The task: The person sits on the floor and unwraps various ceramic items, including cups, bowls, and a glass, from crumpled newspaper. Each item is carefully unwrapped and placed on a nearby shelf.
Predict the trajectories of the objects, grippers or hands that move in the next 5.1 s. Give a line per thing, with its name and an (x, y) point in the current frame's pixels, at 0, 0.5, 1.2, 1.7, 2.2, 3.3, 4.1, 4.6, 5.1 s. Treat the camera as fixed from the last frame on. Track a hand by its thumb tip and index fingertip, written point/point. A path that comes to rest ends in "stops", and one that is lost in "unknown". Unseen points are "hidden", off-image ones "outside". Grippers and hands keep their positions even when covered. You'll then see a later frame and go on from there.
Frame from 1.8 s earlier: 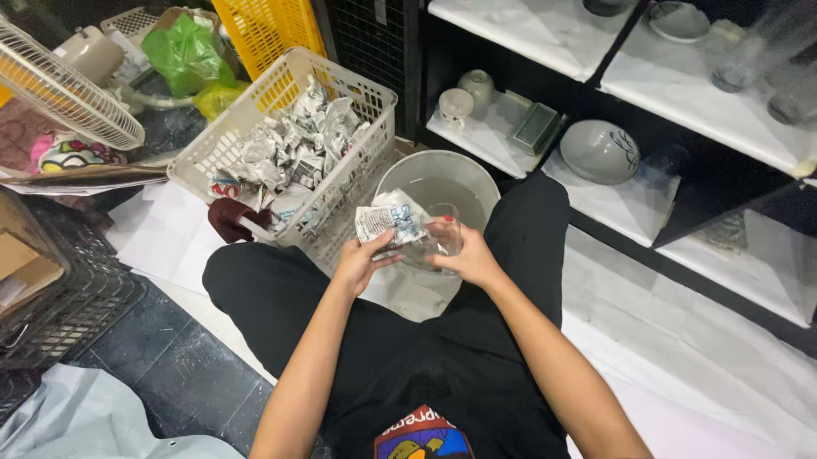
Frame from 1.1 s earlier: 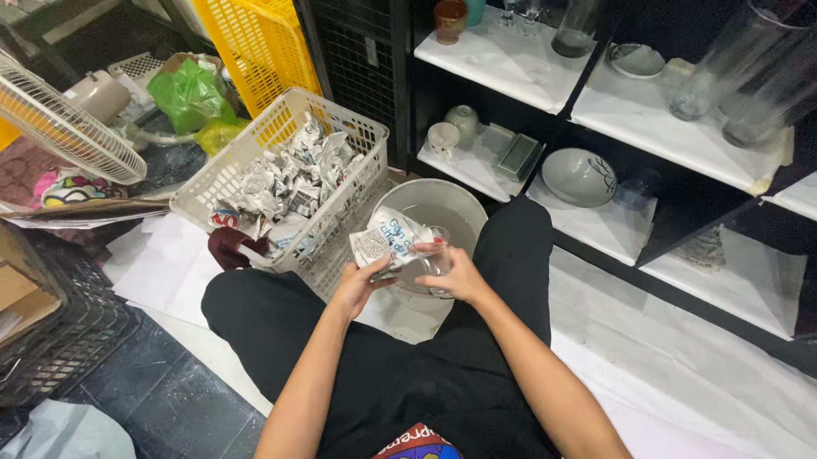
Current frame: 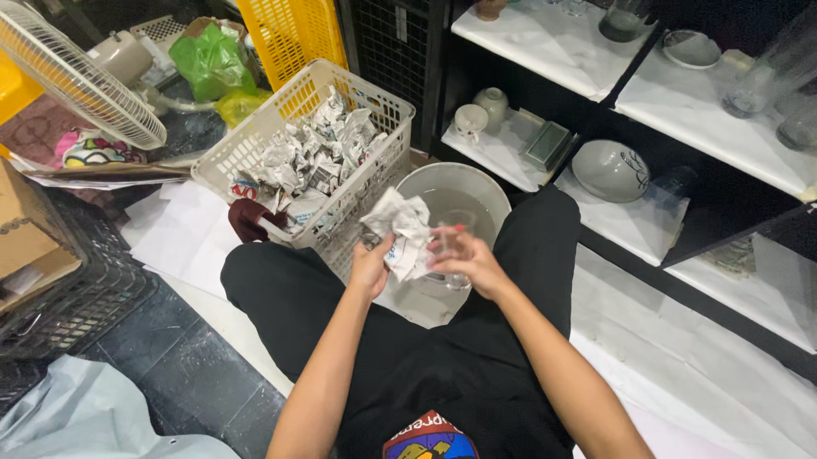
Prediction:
clear drinking glass: (457, 249) (468, 257) (465, 255) (435, 240) (424, 175) (408, 132) (544, 6) (575, 28) (579, 20)
newspaper sheet with blue lettering: (398, 232) (428, 271) (432, 284) (405, 238) (347, 195) hidden hidden hidden hidden
left hand: (394, 239)/(392, 227) (409, 268)/(423, 263) (432, 299)/(442, 278) (408, 259)/(405, 236) (342, 189)/(348, 190) (341, 158)/(335, 146) (560, 36)/(540, 15) (577, 54)/(558, 32) (556, 45)/(550, 31)
right hand: (440, 270)/(432, 233) (457, 284)/(438, 255) (451, 275)/(437, 249) (441, 271)/(423, 247) (425, 192)/(403, 182) (406, 160)/(412, 127) (492, 124)/(531, 95) (484, 123)/(536, 95) (496, 112)/(528, 97)

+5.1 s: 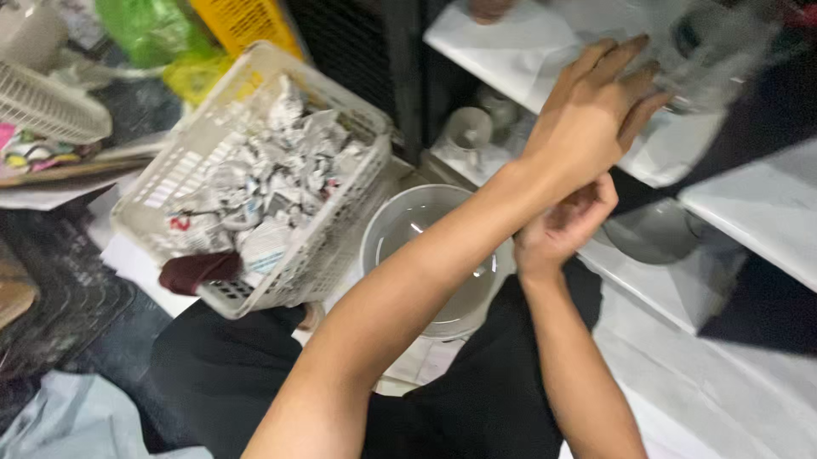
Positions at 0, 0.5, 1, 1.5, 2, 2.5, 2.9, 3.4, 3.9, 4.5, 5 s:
newspaper sheet with green and yellow advert: hidden hidden hidden hidden (338, 172) (356, 217) (351, 228) (347, 223) (324, 211) (336, 217) (352, 205)
left hand: (657, 104)/(653, 72) (315, 221)/(309, 207) (335, 250)/(330, 232) (329, 247)/(337, 234) (306, 225)/(285, 171) (355, 255)/(341, 196) (364, 245)/(338, 195) (362, 246)/(340, 197) (341, 234)/(317, 185) (351, 236)/(325, 189) (350, 233)/(328, 188)
right hand: (534, 192)/(589, 172) (416, 222)/(415, 205) (346, 195)/(336, 171) (361, 192)/(348, 171) (349, 181)/(332, 150) (374, 225)/(365, 197) (360, 223)/(361, 198) (340, 251)/(337, 228) (353, 238)/(364, 232) (356, 218)/(357, 214) (380, 179)/(390, 160)

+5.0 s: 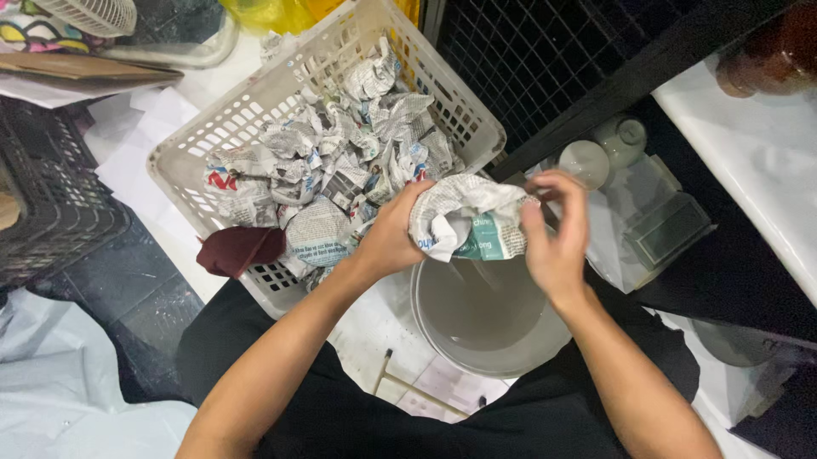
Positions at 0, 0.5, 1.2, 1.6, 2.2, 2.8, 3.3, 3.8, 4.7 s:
blue ceramic cup with white interior: hidden hidden hidden (467, 225) (431, 200) (441, 212) (448, 238) (469, 249) (512, 279)
newspaper sheet with green and yellow advert: (470, 218) (456, 232) (476, 216) (490, 206) (452, 175) (493, 160) (490, 179) (472, 181) (434, 179)
left hand: (453, 246)/(439, 186) (459, 257)/(454, 196) (449, 235)/(442, 183) (453, 241)/(440, 179) (451, 239)/(461, 207) (434, 208)/(464, 207) (438, 239)/(457, 233) (364, 202)/(448, 224) (407, 224)/(414, 198)
right hand: (524, 204)/(540, 182) (481, 226)/(476, 216) (463, 254)/(468, 234) (443, 285)/(443, 254) (460, 239)/(484, 195) (517, 189)/(514, 177) (446, 288)/(483, 226) (442, 282)/(472, 218) (494, 321)/(507, 237)

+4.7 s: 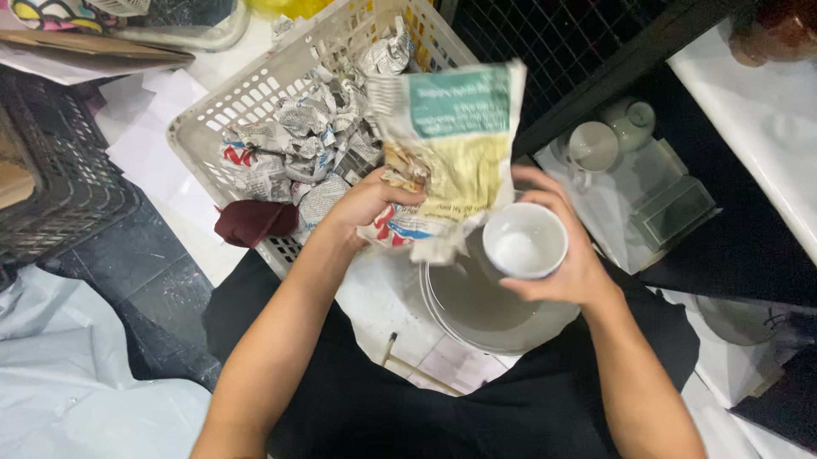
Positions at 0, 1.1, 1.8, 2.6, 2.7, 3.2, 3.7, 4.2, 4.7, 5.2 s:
blue ceramic cup with white interior: (525, 242) (578, 196) (529, 201) (526, 227) (524, 231) (520, 230) (508, 218) (511, 212) (482, 236) (500, 227)
newspaper sheet with green and yellow advert: (447, 153) (471, 170) (436, 145) (445, 161) (451, 164) (468, 161) (462, 168) (447, 207) (434, 226) (442, 230)
left hand: (420, 197)/(426, 172) (420, 214)/(437, 156) (392, 159)/(376, 133) (407, 193)/(436, 167) (414, 196)/(447, 171) (433, 190)/(450, 171) (450, 212)/(449, 159) (446, 215)/(436, 205) (448, 216)/(455, 209) (441, 225)/(460, 205)
right hand: (507, 285)/(521, 202) (596, 205)/(565, 167) (534, 203)/(525, 188) (504, 259)/(523, 189) (503, 265)/(516, 192) (501, 270)/(512, 193) (491, 255)/(501, 180) (495, 249)/(506, 182) (483, 277)/(468, 207) (496, 270)/(484, 202)

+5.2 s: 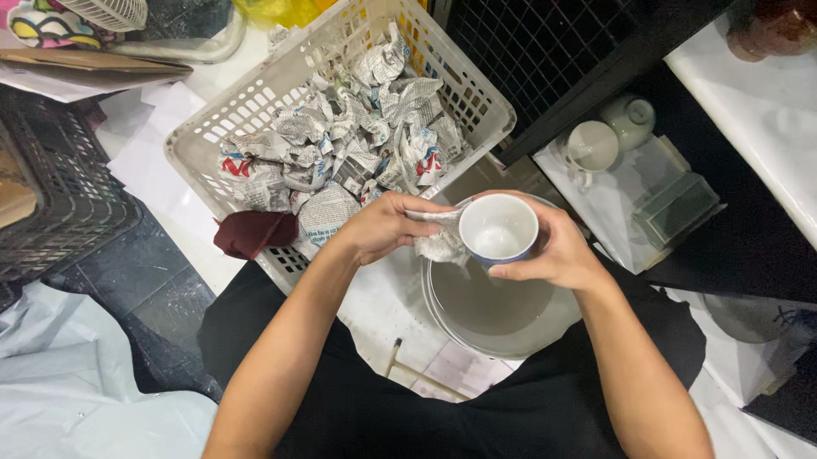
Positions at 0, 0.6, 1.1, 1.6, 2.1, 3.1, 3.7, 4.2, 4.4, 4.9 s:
blue ceramic cup with white interior: (498, 231) (489, 244) (490, 240) (464, 248) (457, 234) (601, 159) outside (678, 211) (656, 196) (660, 164)
newspaper sheet with green and yellow advert: (440, 235) (442, 225) (433, 196) (439, 188) (387, 155) hidden hidden hidden hidden hidden
left hand: (439, 230)/(458, 209) (427, 203)/(451, 214) (436, 224)/(446, 209) (432, 225)/(440, 191) (390, 171)/(391, 149) (368, 107)/(349, 67) (417, 131)/(415, 86) (465, 199)/(476, 186) (509, 261)/(529, 253) (499, 283)/(521, 276)
right hand: (495, 274)/(481, 206) (494, 291)/(468, 226) (499, 284)/(468, 225) (468, 293)/(443, 223) (459, 292)/(440, 219) (514, 222)/(588, 139) outside (620, 218)/(681, 195) (610, 199)/(672, 185) (618, 175)/(678, 168)

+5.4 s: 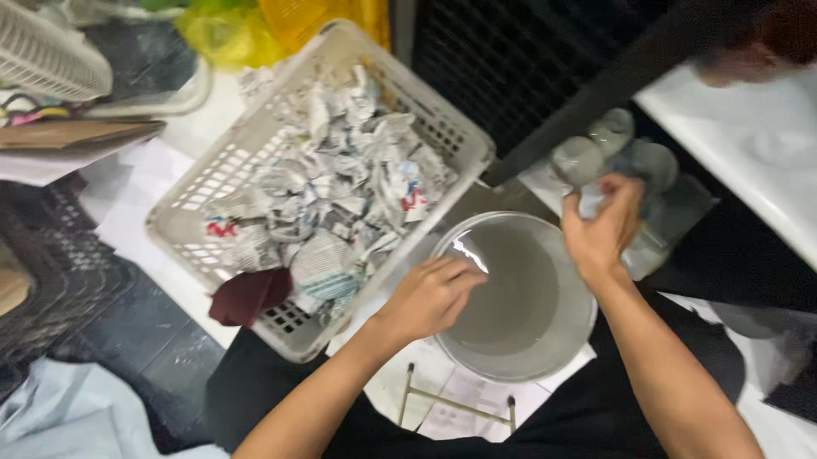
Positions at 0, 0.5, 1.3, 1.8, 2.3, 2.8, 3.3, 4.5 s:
crumpled newspaper bundle with red and blue print: (405, 191) (405, 191) (405, 191) (405, 191) (405, 191) (405, 191) (399, 220) (399, 155)
left hand: (464, 293)/(482, 280) (448, 291)/(456, 279) (443, 290)/(450, 277) (442, 289)/(448, 274) (442, 291)/(446, 277) (441, 289)/(437, 288) (436, 290)/(436, 285) (406, 246)/(386, 198)
right hand: (571, 195)/(603, 180) (441, 178)/(443, 169) (439, 187)/(438, 175) (449, 183)/(451, 178) (440, 175)/(440, 167) (433, 192)/(455, 183) (422, 237)/(430, 223) (429, 181)/(445, 178)

